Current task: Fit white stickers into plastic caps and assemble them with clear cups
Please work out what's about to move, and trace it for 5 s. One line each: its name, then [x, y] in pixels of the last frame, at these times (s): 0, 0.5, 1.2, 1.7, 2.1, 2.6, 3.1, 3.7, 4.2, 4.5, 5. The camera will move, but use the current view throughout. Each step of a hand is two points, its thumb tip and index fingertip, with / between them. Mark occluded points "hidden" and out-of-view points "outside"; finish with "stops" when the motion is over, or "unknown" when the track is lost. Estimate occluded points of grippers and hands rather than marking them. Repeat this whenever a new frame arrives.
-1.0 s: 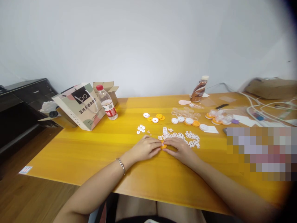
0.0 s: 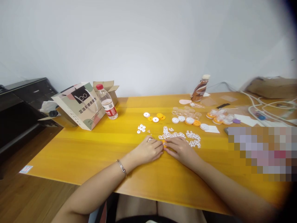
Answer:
orange plastic disc base: [165, 146] [165, 144] [165, 141] [159, 139] [159, 140] [160, 140] [159, 141] [161, 140] [161, 139] [162, 139] [165, 140]
tiny white plastic gear: hidden hidden hidden hidden [145, 141] [150, 136] [155, 138] [159, 141] stops
left hand: [163, 152]/[163, 148] [163, 146]/[162, 146] [161, 141]/[163, 139] [141, 141]/[143, 140] [143, 144]/[144, 143] [147, 139]/[149, 139] [155, 140]/[156, 137] [159, 142]/[159, 141] [159, 141]/[159, 141] [149, 133]/[151, 133] [145, 140]/[148, 139]
right hand: [167, 147]/[164, 147] [166, 148]/[164, 148] [163, 142]/[163, 139] [158, 141]/[159, 136] [158, 143]/[159, 138] [160, 143]/[160, 138] [159, 145]/[159, 139] [160, 144]/[159, 138] [160, 142]/[160, 138] [161, 141]/[163, 138] [163, 141]/[168, 140]

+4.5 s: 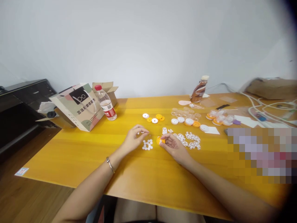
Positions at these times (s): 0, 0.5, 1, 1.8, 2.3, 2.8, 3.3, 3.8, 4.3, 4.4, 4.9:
orange plastic disc base: [161, 141] [164, 142] [160, 141] [161, 143] [158, 145] [158, 145] [157, 146] [157, 145] [155, 150] stops
white round plastic cap: [174, 121] [174, 121] [174, 121] [174, 121] [174, 121] [174, 121] [174, 121] [174, 121] [174, 121] [174, 121] [163, 122]
tiny white plastic gear: [159, 142] [159, 142] [160, 141] [159, 144] [159, 145] [158, 146] [158, 146] [157, 147] [156, 152] stops
tiny white plastic gear: hidden hidden [145, 142] [149, 136] [154, 141] [156, 144] [155, 144] [156, 143] [154, 148] stops
left hand: [147, 135]/[150, 134] [144, 142]/[147, 141] [144, 142]/[146, 143] [148, 138]/[151, 138] [155, 141]/[155, 140] [157, 143]/[156, 144] [157, 143]/[154, 143] [155, 138]/[153, 137] [165, 125]/[169, 123] [167, 125]/[173, 123] [162, 123]/[160, 123]
right hand: [160, 142]/[162, 139] [162, 142]/[167, 141] [159, 144]/[162, 139] [160, 145]/[163, 142] [158, 146]/[159, 140] [157, 147]/[159, 140] [157, 148]/[158, 142] [158, 148]/[158, 142] [157, 156]/[153, 146] stops

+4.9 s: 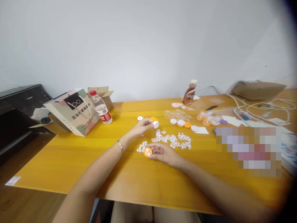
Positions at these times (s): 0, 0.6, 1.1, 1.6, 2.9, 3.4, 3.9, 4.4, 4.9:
orange plastic disc base: [148, 152] [154, 143] [154, 142] [155, 146] [154, 148] hidden hidden hidden hidden
white round plastic cap: [156, 125] [150, 141] [149, 141] [151, 144] [150, 147] [152, 151] [158, 157] stops
left hand: [155, 125]/[154, 126] [151, 145]/[151, 135] [151, 146]/[151, 137] [152, 148]/[153, 141] [151, 151]/[153, 144] [152, 157]/[156, 151] [160, 165]/[162, 154] [153, 143]/[156, 139] [152, 140]/[154, 140]
right hand: [150, 157]/[146, 148] [152, 147]/[153, 139] [152, 147]/[153, 139] [152, 149]/[152, 141] [151, 152]/[152, 144] [172, 129]/[172, 127] [178, 135]/[181, 135] [178, 131]/[179, 133] [174, 128]/[176, 129]

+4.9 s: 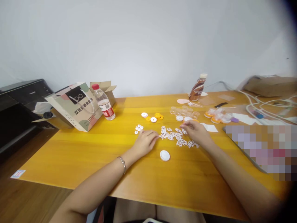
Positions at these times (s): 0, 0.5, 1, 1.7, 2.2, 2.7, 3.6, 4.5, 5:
white printed cutout sticker: [184, 130] [165, 133] [161, 138] [160, 137] [160, 137] [162, 139] [165, 133] [160, 140] [160, 139]
right hand: [181, 125]/[183, 127] [167, 134]/[169, 132] [163, 139]/[163, 137] [162, 140]/[161, 140] [163, 138]/[162, 141] [166, 136]/[165, 138] [165, 136]/[166, 132] [162, 142]/[161, 139] [161, 142]/[161, 139]

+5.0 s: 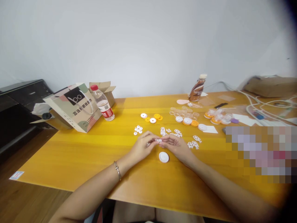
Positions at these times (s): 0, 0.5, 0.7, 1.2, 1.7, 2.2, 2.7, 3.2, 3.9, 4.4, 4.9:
white round plastic cap: [164, 157] [164, 157] [164, 157] [163, 154] [163, 153] [164, 146] [167, 143] [163, 142] [162, 146] stops
white printed cutout sticker: [159, 141] [158, 140] [159, 141] [160, 149] [162, 152] [164, 144] [167, 137] [162, 137] [160, 141] stops
clear plastic cup: [172, 113] [172, 113] [172, 113] [172, 113] [172, 113] [172, 113] [175, 113] [156, 128] [160, 141] stops
left hand: [157, 142]/[161, 138] [159, 141]/[157, 138] [160, 141]/[158, 141] [162, 150]/[163, 148] [163, 153]/[165, 153] [162, 121]/[163, 114] [173, 113]/[176, 111] [156, 126]/[155, 122] [158, 140]/[159, 134] [158, 141]/[160, 134] [159, 141]/[157, 139]
right hand: [160, 143]/[160, 141] [162, 140]/[160, 141] [161, 140]/[162, 142] [162, 160]/[163, 154] [161, 158]/[161, 152] [163, 154]/[161, 145] [166, 149]/[163, 142] [162, 146]/[159, 144] [161, 152]/[158, 147] [160, 149]/[158, 148] [160, 149]/[159, 147]

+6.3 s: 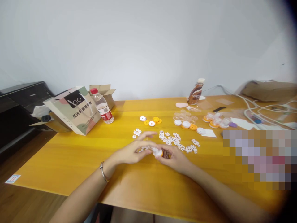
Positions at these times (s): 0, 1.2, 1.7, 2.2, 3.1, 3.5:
white round plastic cap: [158, 152] [168, 141] [217, 122] [220, 123] hidden hidden
white printed cutout sticker: [156, 151] [167, 139] hidden hidden hidden hidden
clear plastic cup: [155, 150] [166, 139] [216, 118] [219, 120] hidden hidden
small white wheel with center hole: hidden [134, 136] [135, 135] [136, 134] [158, 153] [158, 153]
left hand: [154, 151]/[159, 147] [162, 160]/[162, 142] [139, 131]/[141, 128] [135, 136]/[135, 136] [151, 129]/[152, 127] [153, 125]/[153, 126]
right hand: [157, 156]/[155, 155] [164, 142]/[163, 139] [213, 122]/[222, 121] [217, 122]/[223, 119] [206, 119]/[207, 114] [203, 119]/[204, 115]

